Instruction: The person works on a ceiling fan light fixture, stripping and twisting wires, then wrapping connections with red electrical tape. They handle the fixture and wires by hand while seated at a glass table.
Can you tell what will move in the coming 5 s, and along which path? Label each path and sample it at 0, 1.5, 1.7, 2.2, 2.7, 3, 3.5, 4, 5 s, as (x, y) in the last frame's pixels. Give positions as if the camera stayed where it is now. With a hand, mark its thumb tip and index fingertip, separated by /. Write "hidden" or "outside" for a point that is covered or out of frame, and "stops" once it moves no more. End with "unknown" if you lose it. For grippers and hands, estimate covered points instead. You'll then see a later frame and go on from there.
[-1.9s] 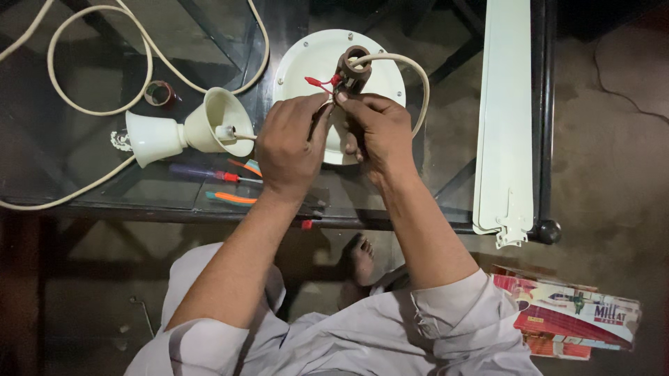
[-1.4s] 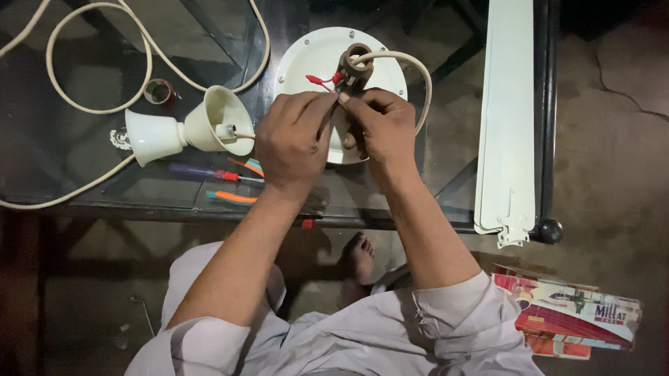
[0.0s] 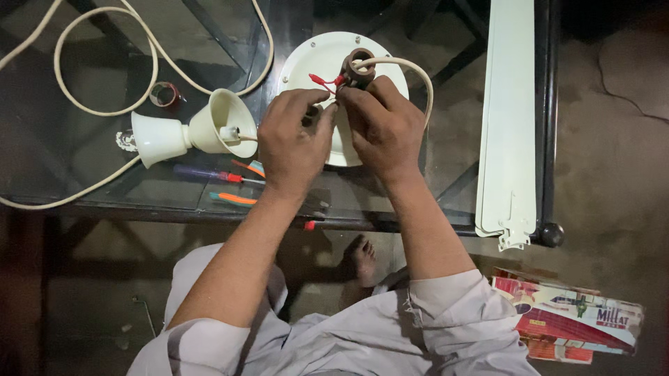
left hand: (331, 111)/(323, 95) (332, 112)/(330, 104) (332, 109)/(327, 102) (331, 113)/(328, 106) (334, 110)/(332, 106) (334, 110)/(337, 110) (333, 108)/(340, 120) stops
right hand: (347, 102)/(344, 90) (354, 114)/(355, 97) (348, 112)/(356, 108) (347, 105)/(341, 119) stops

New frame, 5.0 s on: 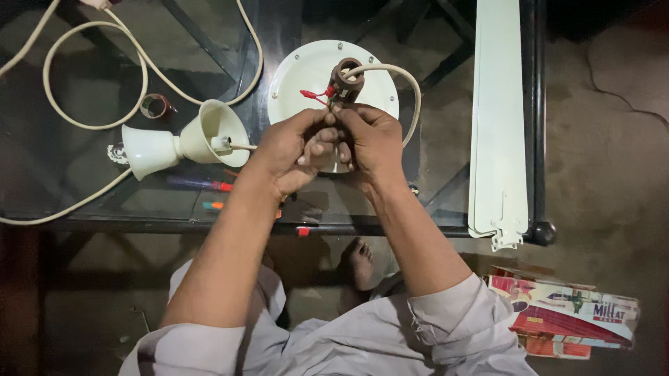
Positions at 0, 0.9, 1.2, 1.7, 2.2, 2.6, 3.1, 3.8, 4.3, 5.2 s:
left hand: (324, 113)/(327, 123) (329, 119)/(321, 105) (318, 121)/(321, 105) (322, 107)/(319, 105) (321, 104)/(332, 119) (323, 108)/(327, 116) (313, 120)/(313, 117) (326, 113)/(322, 105) (328, 103)/(334, 120) (320, 111)/(333, 117)

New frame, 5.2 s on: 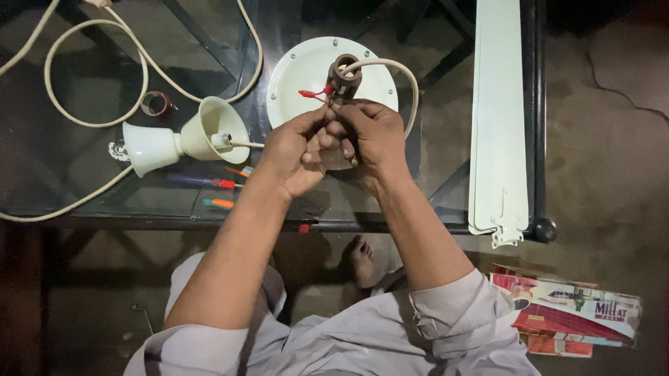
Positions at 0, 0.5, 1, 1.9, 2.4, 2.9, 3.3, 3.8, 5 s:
left hand: (319, 111)/(332, 117) (321, 133)/(307, 116) (323, 122)/(318, 108) (327, 112)/(321, 111) (322, 110)/(331, 114) (318, 105)/(331, 114) (319, 124)/(309, 107) (325, 117)/(320, 109) (320, 111)/(325, 113)

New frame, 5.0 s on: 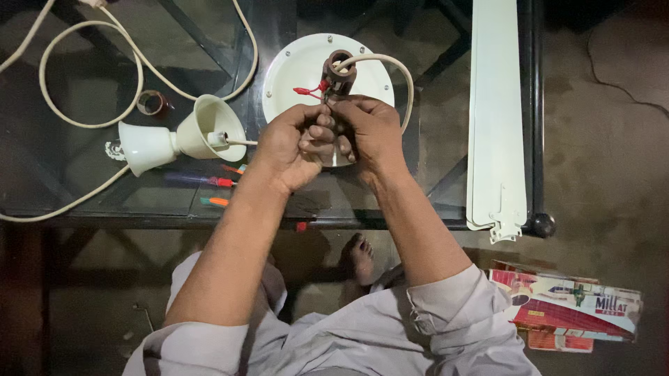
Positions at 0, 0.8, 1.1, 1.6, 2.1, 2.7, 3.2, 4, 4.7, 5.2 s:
left hand: (316, 109)/(321, 111) (304, 105)/(320, 123) (324, 122)/(314, 102) (318, 111)/(315, 103) (321, 99)/(333, 110) (317, 108)/(323, 110) (299, 100)/(337, 133) (319, 117)/(316, 107) (315, 107)/(327, 117) (306, 103)/(330, 113)

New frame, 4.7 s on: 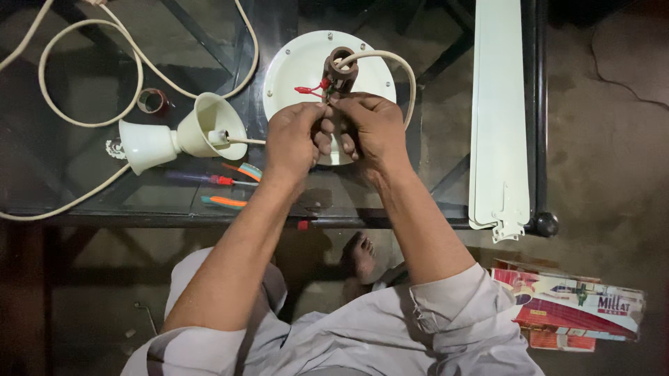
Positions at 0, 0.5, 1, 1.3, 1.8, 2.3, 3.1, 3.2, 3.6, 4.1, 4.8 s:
strip of red electrical tape: (302, 225) (302, 225) (302, 225) (302, 225) (302, 225) (323, 229) (315, 220) (316, 223) (316, 221) (313, 226) (354, 172)
thin stripped wire ends: (326, 102) (325, 103) (350, 97) stops
left hand: (318, 106)/(330, 116) (309, 102)/(333, 113) (286, 108)/(301, 127) (258, 145)/(251, 142) (298, 218)/(291, 210) (307, 213)/(299, 204) (323, 213)/(312, 204) (325, 215)/(313, 206) (311, 206)/(300, 203) (306, 208)/(291, 205) (323, 179)/(307, 164)
right hand: (339, 99)/(337, 107) (339, 98)/(335, 107) (344, 101)/(340, 116) (330, 161)/(333, 161) (337, 220)/(336, 209) (332, 220)/(329, 208) (330, 214)/(327, 199) (330, 214)/(327, 198) (329, 211)/(328, 194) (326, 197)/(324, 207) (356, 146)/(354, 140)

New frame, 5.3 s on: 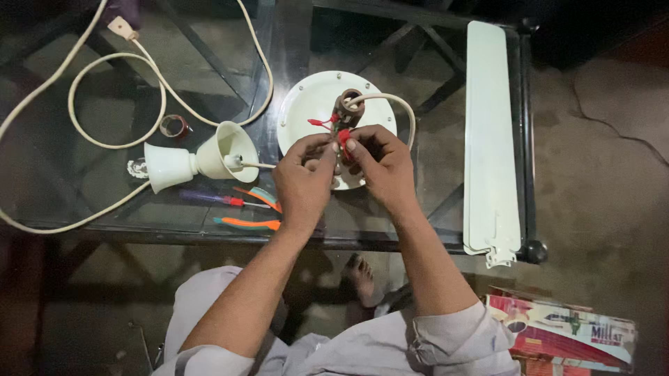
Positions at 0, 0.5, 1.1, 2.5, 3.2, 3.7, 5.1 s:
strip of red electrical tape: (345, 141) (341, 139) (337, 130) (338, 129) (338, 132) (337, 130) hidden
left hand: (333, 147)/(329, 142) (327, 150)/(331, 134) (331, 133)/(334, 134) (332, 134)/(333, 128) (332, 137)/(328, 133) (333, 134)/(328, 134) (333, 134)/(331, 129)
right hand: (351, 145)/(350, 142) (345, 141)/(348, 146) stops

